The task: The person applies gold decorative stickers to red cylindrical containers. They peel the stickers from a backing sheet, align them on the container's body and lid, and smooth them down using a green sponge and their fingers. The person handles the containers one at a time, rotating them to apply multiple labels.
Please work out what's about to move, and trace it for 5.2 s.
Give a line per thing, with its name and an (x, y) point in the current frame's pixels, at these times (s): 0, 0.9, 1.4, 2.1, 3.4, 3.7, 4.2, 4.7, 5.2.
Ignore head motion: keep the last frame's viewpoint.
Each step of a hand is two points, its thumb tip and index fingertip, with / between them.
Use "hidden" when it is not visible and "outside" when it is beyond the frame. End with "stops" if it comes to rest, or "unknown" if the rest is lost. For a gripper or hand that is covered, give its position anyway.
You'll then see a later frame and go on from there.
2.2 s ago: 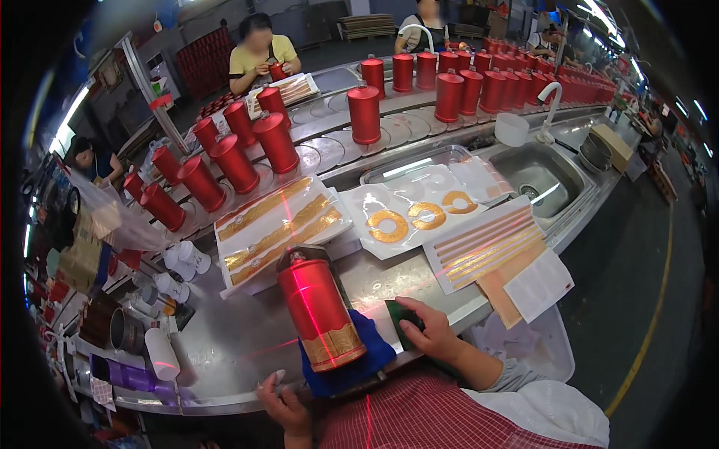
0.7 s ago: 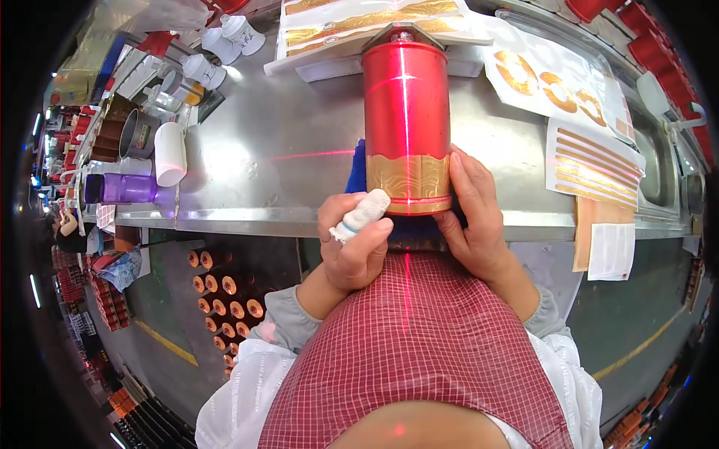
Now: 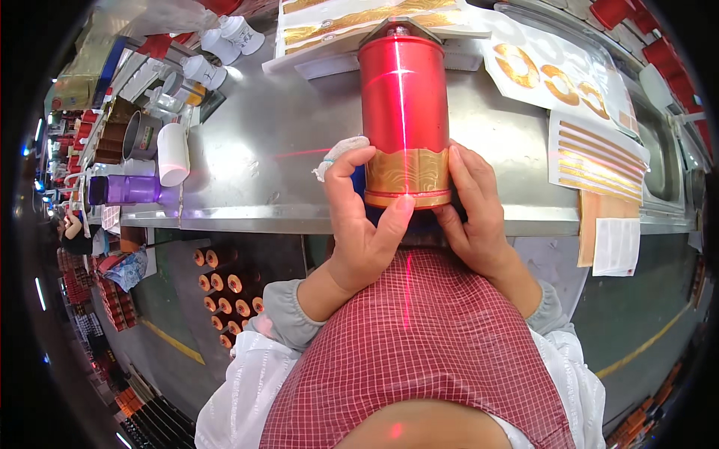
left hand: (406, 201)/(368, 151) (388, 223)/(396, 220) (381, 222)/(378, 224) (392, 223)/(386, 226) (395, 221)/(389, 226) (393, 222)/(388, 226) (376, 217)/(371, 220) (394, 198)/(359, 140) (405, 201)/(362, 132)

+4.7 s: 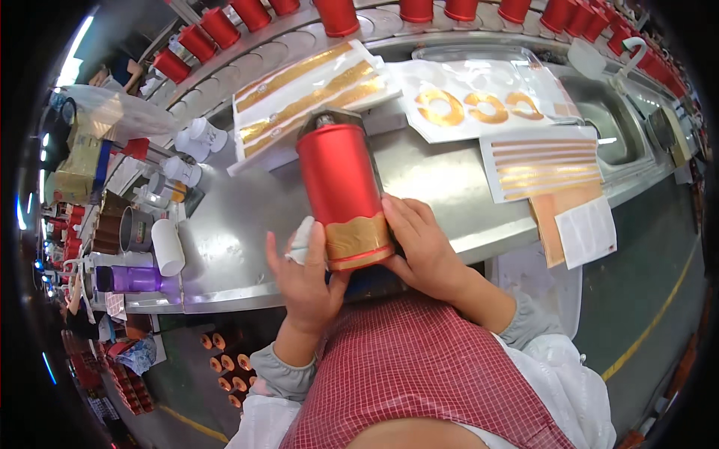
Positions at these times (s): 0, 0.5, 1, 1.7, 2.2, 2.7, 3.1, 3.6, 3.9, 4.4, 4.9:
red bottle with gold band: (343, 195) (346, 196) (344, 198) (332, 205) (311, 243) (319, 240) (350, 213) (351, 200) (346, 198) (351, 202) (340, 198)
green scraper pad: hidden hidden (435, 213) hidden hidden hidden hidden (428, 138) (430, 153) (418, 162) hidden
small square gold sticker: hidden hidden hidden (560, 111) (528, 71) (507, 80) (476, 95) (390, 145) (393, 156) (380, 170) (341, 177)
left hand: (353, 262)/(311, 222) (363, 262)/(313, 214) (369, 263)/(310, 212) (344, 261)/(293, 218) (318, 284)/(275, 258) (339, 297)/(282, 254) (369, 274)/(307, 219) (374, 270)/(317, 212) (376, 268)/(311, 209) (373, 270)/(314, 212) (329, 246)/(299, 190)
right hand: (381, 257)/(385, 201) (433, 230)/(413, 203) (439, 210)/(437, 181) (576, 105)/(567, 99) (531, 72)/(544, 71) (506, 56)/(511, 55) (491, 31)/(498, 28) (398, 138)/(407, 138) (399, 152)/(408, 153) (387, 167)/(395, 165) (347, 175)/(358, 168)

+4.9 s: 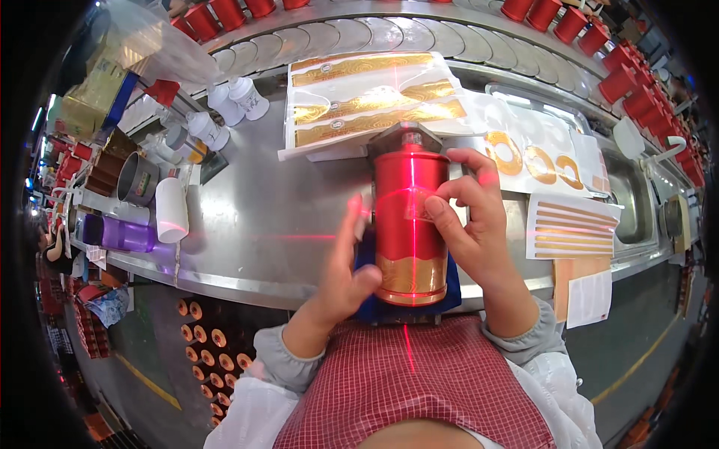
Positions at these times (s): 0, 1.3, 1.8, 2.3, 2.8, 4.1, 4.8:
red bottle with gold band: (411, 224) (412, 227) (411, 228) (411, 227) (412, 227) (413, 241) (413, 227)
green scraper pad: hidden (455, 199) (454, 201) (454, 201) (455, 201) (368, 230) (513, 214)
left hand: (391, 273)/(358, 197) (402, 203)/(378, 160) (401, 203)/(376, 160) (402, 200)/(378, 161) (407, 205)/(378, 163) (337, 202)/(360, 174) (406, 277)/(429, 228)
right hand: (428, 206)/(438, 200) (427, 208)/(444, 190) (421, 207)/(445, 188) (422, 204)/(445, 188) (422, 204)/(445, 186) (396, 197)/(394, 183) (516, 216)/(513, 181)

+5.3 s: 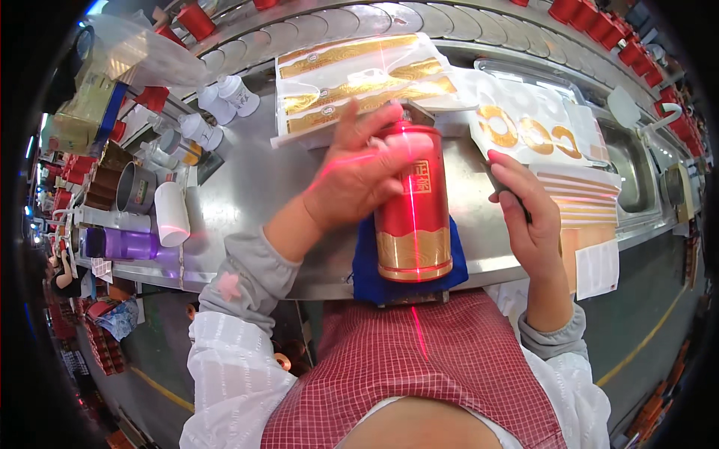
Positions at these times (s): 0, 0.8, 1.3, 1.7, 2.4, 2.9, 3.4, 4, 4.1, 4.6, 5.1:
red bottle with gold band: (412, 202) (421, 202) (255, 374) (232, 350) (235, 319) hidden hidden hidden hidden hidden hidden
green scraper pad: (506, 191) hidden hidden hidden (260, 283) hidden hidden hidden hidden hidden hidden
small square gold sticker: (419, 176) (438, 173) (218, 365) hidden hidden hidden hidden hidden hidden hidden hidden
left hand: (410, 197)/(421, 155) (379, 112)/(412, 117) (126, 398)/(124, 369) (228, 347)/(221, 349) (230, 318)/(230, 319) (216, 313)/(206, 310) (248, 263)/(243, 256) (253, 266)/(245, 258) (254, 265)/(246, 256) (247, 263)/(241, 255) (243, 255)/(237, 249)
right hand: (504, 196)/(493, 167) (451, 260)/(463, 210) (317, 325)/(269, 335) (275, 307)/(232, 306) (276, 300)/(251, 290) (259, 294)/(235, 289) (239, 11)/(234, 10) outside outside outside outside

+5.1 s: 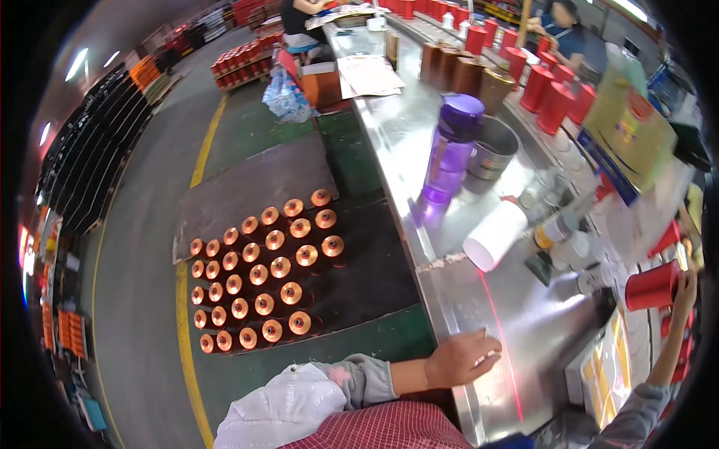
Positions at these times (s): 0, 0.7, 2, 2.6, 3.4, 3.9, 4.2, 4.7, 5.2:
plain red bottle: (653, 287) (567, 404) (558, 414) (554, 420) (549, 420) (514, 383) (509, 383) (533, 402) (558, 421)
gold ring sticker: hidden hidden outside outside outside outside (589, 446) (598, 437) (606, 448)
left hand: (493, 356)/(497, 346) (592, 389)/(590, 377) (542, 448)/(575, 385) outside/(568, 384) (542, 444)/(567, 367) (503, 398)/(523, 341) (494, 398)/(520, 345) unknown
right hand: (684, 271)/(684, 274) (612, 401)/(619, 383) (529, 437)/(572, 407) (519, 442)/(564, 416) outside outside outside/(597, 443) (606, 438)/(608, 438) outside

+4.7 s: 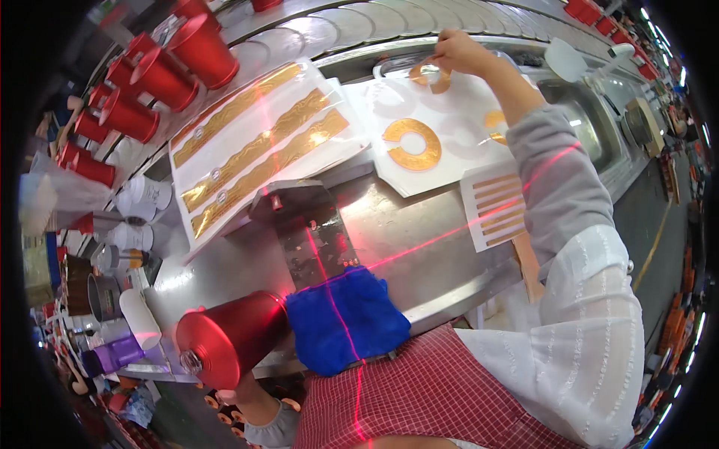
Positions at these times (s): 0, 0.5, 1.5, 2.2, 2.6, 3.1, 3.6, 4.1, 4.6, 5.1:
gold ring sticker: (430, 76) (461, 56) (214, 337) (212, 337) (211, 337) (212, 336) (211, 338) (211, 337) (216, 330) (211, 338)
right hand: (436, 62)/(440, 57) (462, 49)/(471, 50) (241, 323)/(242, 306) (245, 332)/(237, 301) (246, 333)/(240, 302) (246, 329)/(240, 302) (244, 337)/(240, 304) (243, 333)/(238, 303) stops

